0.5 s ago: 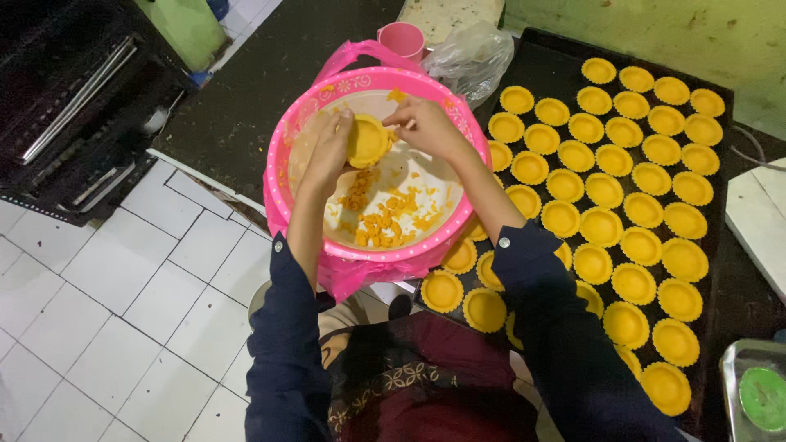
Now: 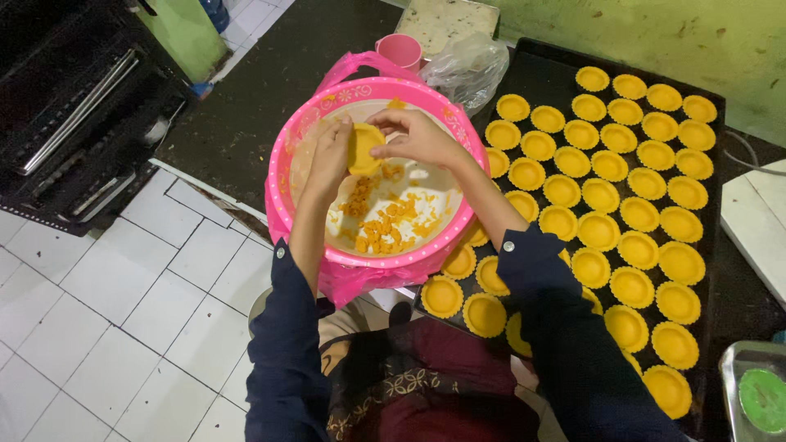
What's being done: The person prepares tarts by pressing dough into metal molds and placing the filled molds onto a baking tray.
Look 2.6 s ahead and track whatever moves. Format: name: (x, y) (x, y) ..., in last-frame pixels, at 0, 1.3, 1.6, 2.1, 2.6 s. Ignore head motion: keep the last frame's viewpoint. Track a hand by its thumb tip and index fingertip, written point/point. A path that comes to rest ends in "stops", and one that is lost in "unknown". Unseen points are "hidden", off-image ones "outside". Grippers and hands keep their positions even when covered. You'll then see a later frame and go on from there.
left hand: (348, 119)/(359, 131) (360, 126)/(370, 138) (347, 117)/(356, 128) (355, 122)/(365, 139) (329, 111)/(363, 126)
right hand: (366, 159)/(362, 122) (378, 121)/(379, 140) (362, 165)/(363, 125) (374, 126)/(376, 141) (388, 118)/(380, 119)

